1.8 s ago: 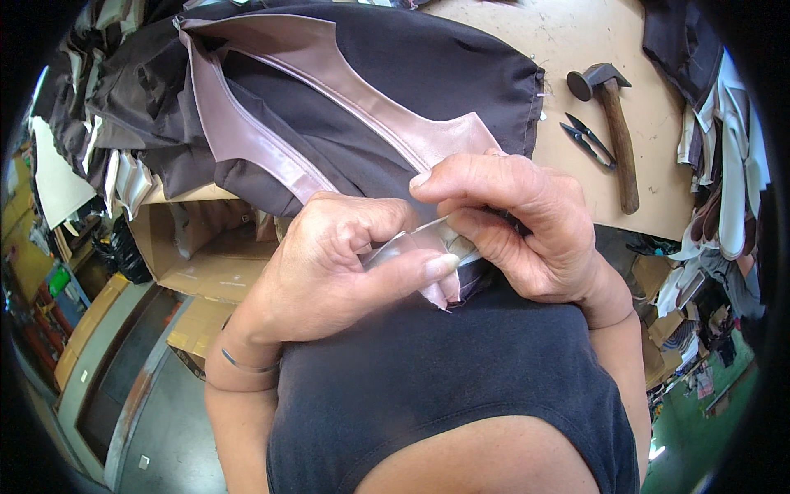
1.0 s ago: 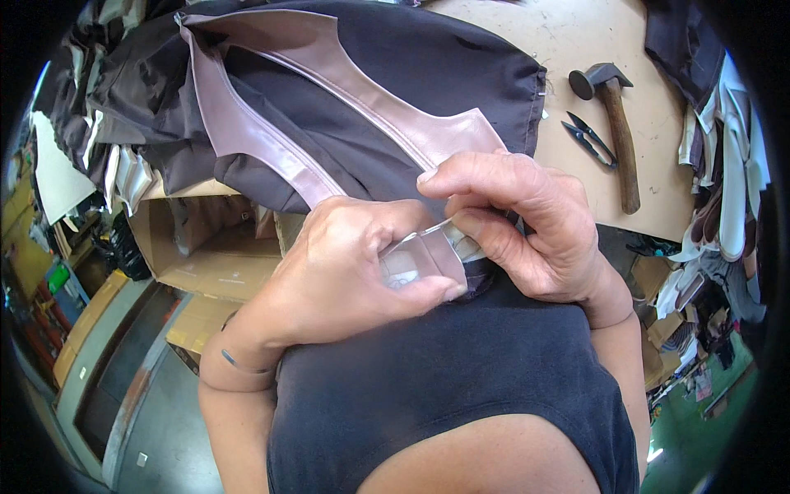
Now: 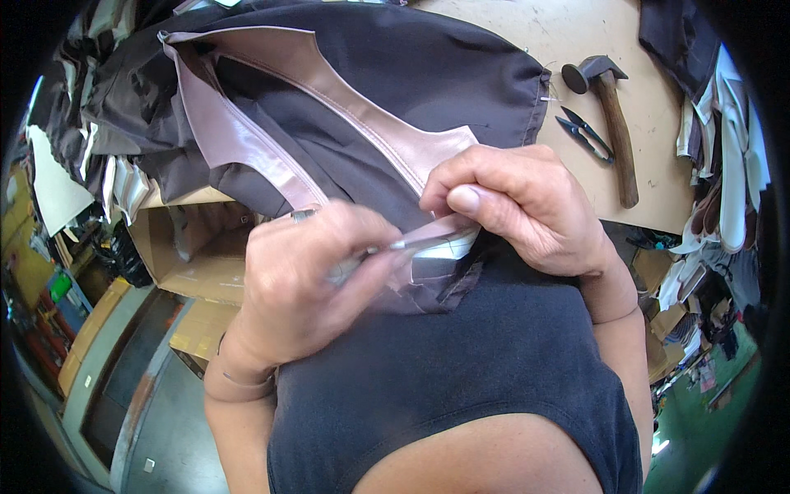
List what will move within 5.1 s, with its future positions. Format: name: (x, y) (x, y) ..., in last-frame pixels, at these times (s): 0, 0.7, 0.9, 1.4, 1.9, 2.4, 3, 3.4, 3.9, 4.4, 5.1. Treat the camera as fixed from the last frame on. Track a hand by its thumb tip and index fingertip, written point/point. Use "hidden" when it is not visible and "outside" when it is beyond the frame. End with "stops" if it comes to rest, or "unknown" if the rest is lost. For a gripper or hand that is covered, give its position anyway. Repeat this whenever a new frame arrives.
dark fabric bag lining with pink leather trim: (352, 142) (343, 146) (345, 146) (344, 150) (331, 148) (333, 147) (338, 145) (341, 144) (342, 142) (343, 143) (344, 149)
left hand: (393, 258)/(385, 236) (373, 262)/(384, 241) (376, 271)/(390, 253) (373, 289)/(375, 265) (369, 285)/(381, 267) (379, 274)/(372, 266) (402, 282)/(396, 271) (393, 287)/(409, 282) (391, 281)/(387, 268) (390, 285)/(381, 272) (379, 275)/(369, 263)
right hand: (450, 209)/(439, 197) (438, 222)/(452, 220) (440, 232)/(451, 226) (418, 260)/(432, 249) (423, 260)/(446, 253) (431, 282)/(451, 266) (425, 275)/(445, 255) (450, 257)/(458, 249) (430, 259)/(456, 240) (442, 258)/(463, 237) (437, 301)/(455, 262)

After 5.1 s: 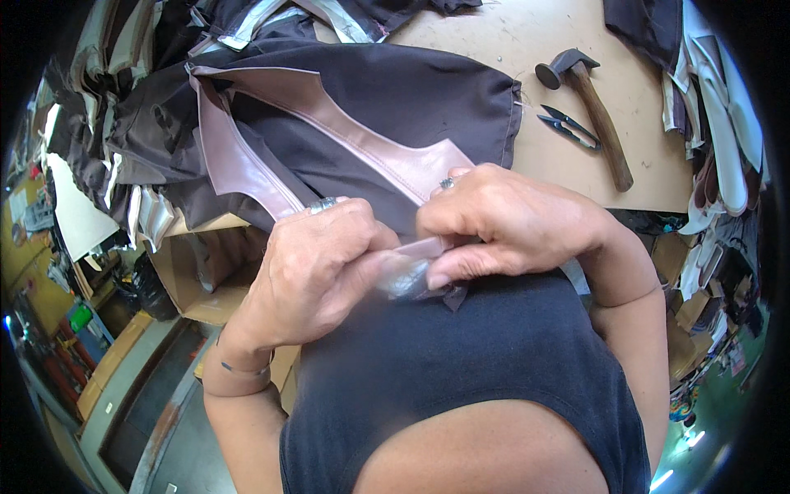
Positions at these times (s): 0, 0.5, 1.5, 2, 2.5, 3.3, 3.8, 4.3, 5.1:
dark fabric bag lining with pink leather trim: (348, 161) (354, 170) (348, 158) (333, 156) outside (287, 44) (276, 42) (276, 44) (248, 21)
wooden-handled hammer: (597, 114) (597, 114) (597, 114) (597, 114) (597, 114) (556, 74) (533, 99) (542, 151) (617, 43)
left hand: (386, 265)/(376, 254) (384, 257)/(373, 252) (391, 253)/(377, 250) (216, 112)/(225, 85) unknown
right hand: (438, 283)/(452, 250) (430, 266)/(442, 246) (423, 246)/(432, 229) (423, 300)/(411, 280) (455, 86)/(441, 71) (541, 85)/(536, 34) (530, 112)/(498, 64) (525, 148)/(496, 112) (466, 65)/(451, 42)

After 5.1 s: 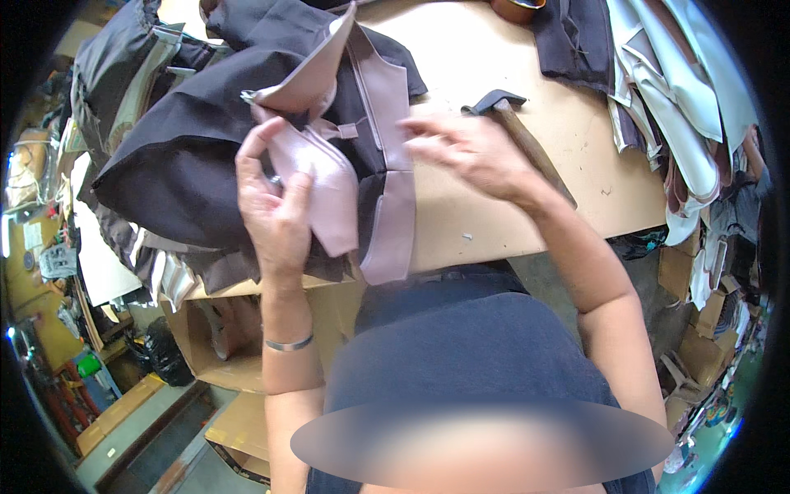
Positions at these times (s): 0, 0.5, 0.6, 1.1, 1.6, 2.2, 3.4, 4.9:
dark fabric bag lining with pink leather trim: (253, 136) (235, 193) (215, 227) (274, 291) (309, 279) (312, 258) (348, 247) (370, 233)
left hand: (303, 167)/(273, 120) (109, 295)/(80, 267) (90, 260)/(56, 205) (253, 256)/(252, 234) (239, 296)/(280, 266) (261, 250)/(297, 227) (375, 185)/(367, 185) (376, 177)/(373, 177)
right hand: (412, 151)/(406, 131) (231, 156)/(163, 144) (230, 199)/(161, 207) (268, 241)/(261, 216) (324, 274)/(254, 244) (314, 201)/(297, 191) (399, 154)/(385, 155) (413, 146)/(409, 132)

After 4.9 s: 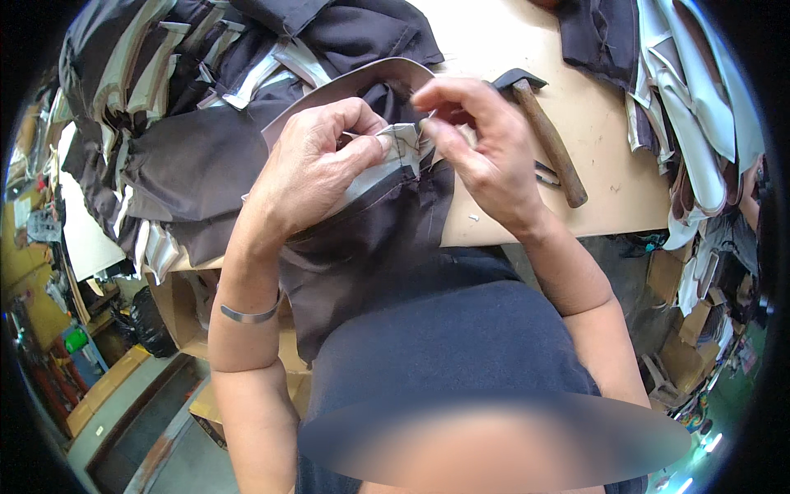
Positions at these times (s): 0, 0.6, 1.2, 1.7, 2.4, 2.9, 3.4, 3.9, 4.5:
dark fabric bag lining with pink leather trim: (370, 210) (371, 201) (374, 202) (345, 214) (336, 212) (352, 204) (356, 201) (356, 195) (370, 203)
left hand: (382, 148)/(378, 148) (403, 143)/(409, 144) (394, 179)/(390, 161) (295, 226)/(299, 201) (316, 224)/(319, 212) (360, 167)/(361, 171) (366, 139)/(370, 144) (367, 139)/(368, 133) (379, 150)/(382, 148)
right hand: (427, 117)/(424, 101) (427, 152)/(432, 141) (438, 151)/(440, 121) (324, 208)/(310, 182) (340, 185)/(326, 173) (397, 164)/(390, 140) (397, 143)/(395, 123) (397, 130)/(397, 117) (409, 146)/(413, 135)

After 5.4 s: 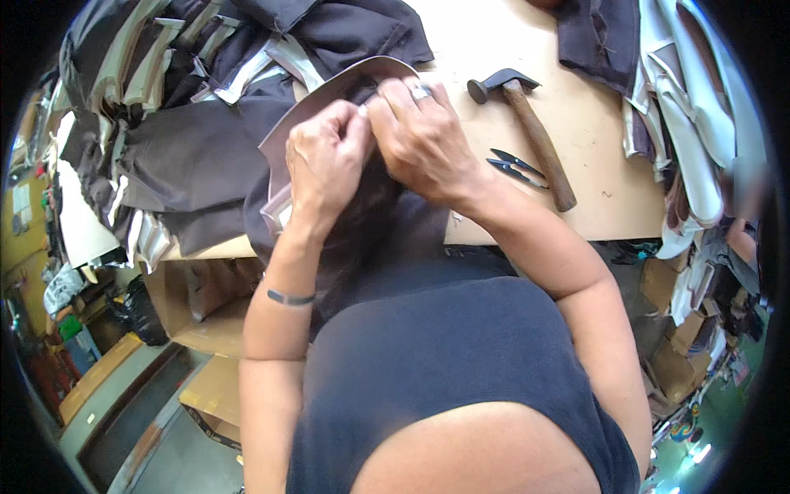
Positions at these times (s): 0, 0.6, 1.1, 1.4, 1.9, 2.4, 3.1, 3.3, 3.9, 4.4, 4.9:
dark fabric bag lining with pink leather trim: (364, 204) (347, 157) (328, 150) (328, 151) (311, 149) (309, 159) (320, 170) (316, 171) (316, 165) (316, 172) (312, 177)
black thread snips: (518, 169) (511, 157) (413, 100) (364, 68) (317, 93) (314, 99) (327, 117) (324, 120) (328, 98) (349, 151) (339, 173)
left hand: (362, 112)/(360, 118) (318, 82)/(335, 91) (332, 78)/(344, 92) (334, 85)/(340, 98) (296, 131)/(290, 117) (291, 133)/(289, 126) (290, 146)/(288, 142) (293, 149)/(289, 145) (287, 135)/(286, 122) (321, 128)/(318, 107) (322, 125)/(326, 112)
right hand: (377, 130)/(382, 118) (516, 160)/(522, 142) (424, 92)/(415, 66) (354, 84)/(361, 93) (310, 114)/(314, 109) (303, 124)/(308, 120) (317, 138)/(323, 136) (317, 139)/(324, 134) (322, 123)/(323, 117) (361, 144)/(329, 122) (376, 149)/(333, 135)

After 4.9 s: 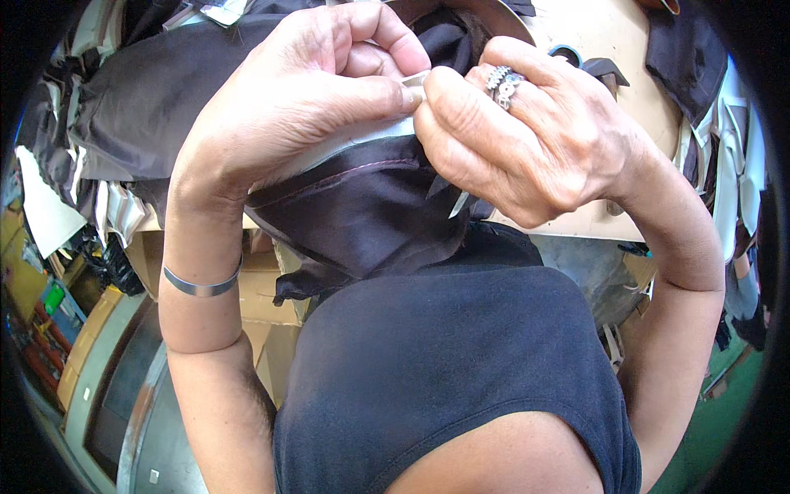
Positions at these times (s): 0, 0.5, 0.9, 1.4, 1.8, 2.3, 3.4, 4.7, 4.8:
dark fabric bag lining with pink leather trim: (383, 173) (400, 162) (409, 180) (414, 181) (418, 168) (387, 154) (402, 131) stops
black thread snips: (454, 195) (601, 46) (517, 183) (504, 139) (483, 187) (450, 254) (437, 213) (479, 167) (470, 169)
left hand: (411, 93)/(410, 67) (402, 121)/(391, 64) (447, 130)/(424, 76) (441, 132)/(411, 76) (410, 152)/(391, 84) (348, 238)/(286, 174) (397, 204)/(411, 189) (382, 205)/(386, 189) (385, 205)/(390, 190)
right hand: (481, 144)/(428, 112) (531, 39)/(525, 41) (496, 156)/(473, 120) (473, 123)/(456, 105) (563, 114)/(563, 105) (383, 232)/(369, 221) (424, 205)/(440, 182) (431, 180)/(429, 180) (428, 184)/(432, 177)

